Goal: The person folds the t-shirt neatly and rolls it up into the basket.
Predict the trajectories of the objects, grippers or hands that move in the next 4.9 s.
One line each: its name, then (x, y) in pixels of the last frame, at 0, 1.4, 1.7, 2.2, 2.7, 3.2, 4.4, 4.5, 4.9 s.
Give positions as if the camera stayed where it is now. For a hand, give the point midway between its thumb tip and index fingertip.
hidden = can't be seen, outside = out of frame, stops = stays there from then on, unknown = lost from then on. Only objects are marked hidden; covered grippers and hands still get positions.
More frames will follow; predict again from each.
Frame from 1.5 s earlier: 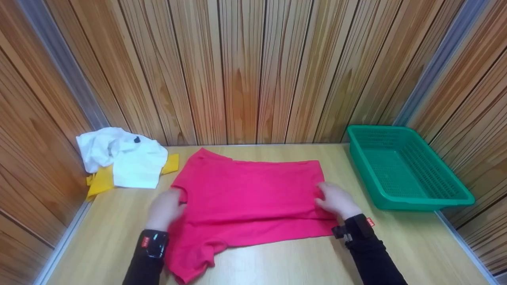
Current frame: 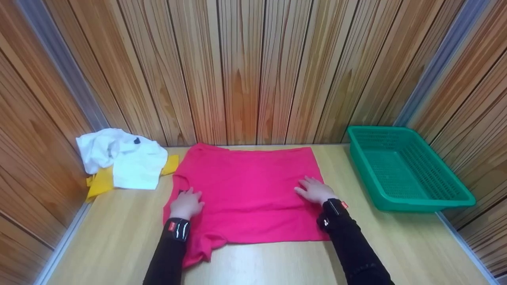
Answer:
red t-shirt: (249, 195) (248, 194) (248, 192) (248, 189) (249, 187) stops
left hand: (206, 199) (206, 212) (207, 211) unknown
right hand: (301, 186) (306, 206) (306, 203) (305, 197) (304, 193) (304, 192) (326, 212) (328, 216) (334, 222)

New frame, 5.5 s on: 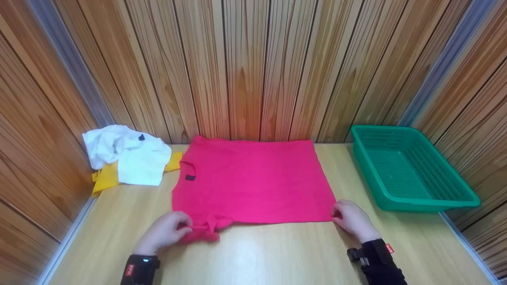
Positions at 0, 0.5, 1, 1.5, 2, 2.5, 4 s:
left hand: (197, 231) (191, 219) (190, 206) (196, 192) (194, 190) (192, 190) (187, 174)
right hand: (337, 218) (339, 217) (340, 200) (333, 193) (333, 197) (333, 197) (337, 196)

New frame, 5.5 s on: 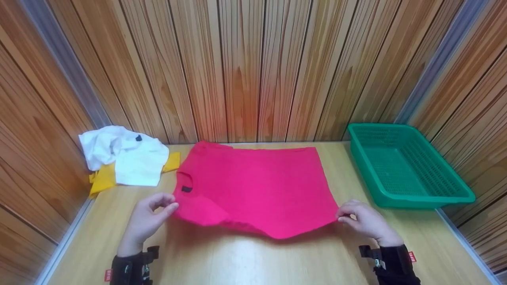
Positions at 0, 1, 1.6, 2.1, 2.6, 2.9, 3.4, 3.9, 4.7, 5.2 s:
left hand: (182, 203) (177, 181) (177, 163) (180, 160) (185, 160) (186, 162) (187, 163) (183, 168) (186, 198) (190, 206)
right hand: (341, 220) (341, 202) (337, 188) (333, 184) (330, 185) (329, 186) (329, 188) (328, 190) (328, 198) (325, 203)

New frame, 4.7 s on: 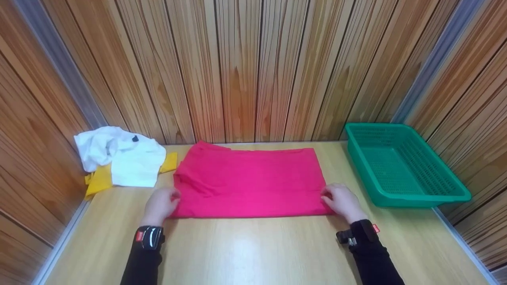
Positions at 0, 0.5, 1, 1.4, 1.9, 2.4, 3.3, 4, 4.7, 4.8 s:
red t-shirt: (250, 184) (250, 184) (249, 187) (249, 192) (249, 199) stops
left hand: (184, 199) (188, 207) (185, 215) (183, 223) (180, 232) (181, 232) (209, 192) (211, 194) (219, 185) (219, 186)
right hand: (326, 197) (323, 203) (324, 205) (327, 212) (329, 219) stops

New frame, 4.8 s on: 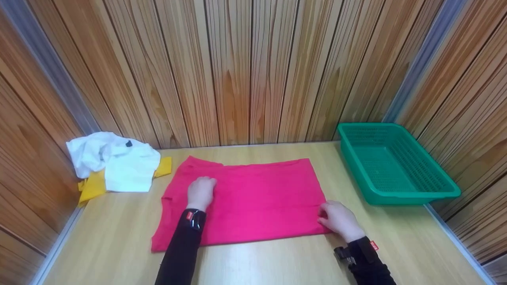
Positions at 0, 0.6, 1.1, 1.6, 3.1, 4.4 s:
red t-shirt: (244, 201) (244, 202) (244, 202) (244, 202) (246, 213) (248, 217)
left hand: (214, 189) (207, 188) (187, 196) (186, 201) (184, 215) (183, 217)
right hand: (325, 220) (324, 210) (315, 196) (312, 198) (317, 207) (320, 185)

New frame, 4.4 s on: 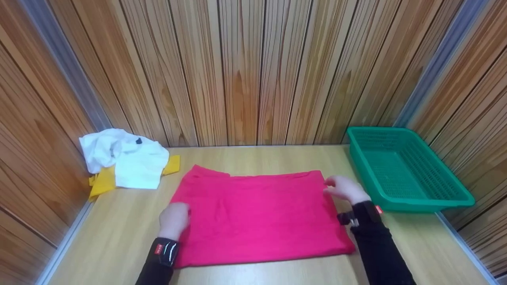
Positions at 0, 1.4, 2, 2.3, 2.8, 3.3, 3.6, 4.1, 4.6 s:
left hand: (190, 215) (190, 215) (191, 215) (187, 199) (186, 182) (187, 191) (187, 188) (200, 201) (207, 214)

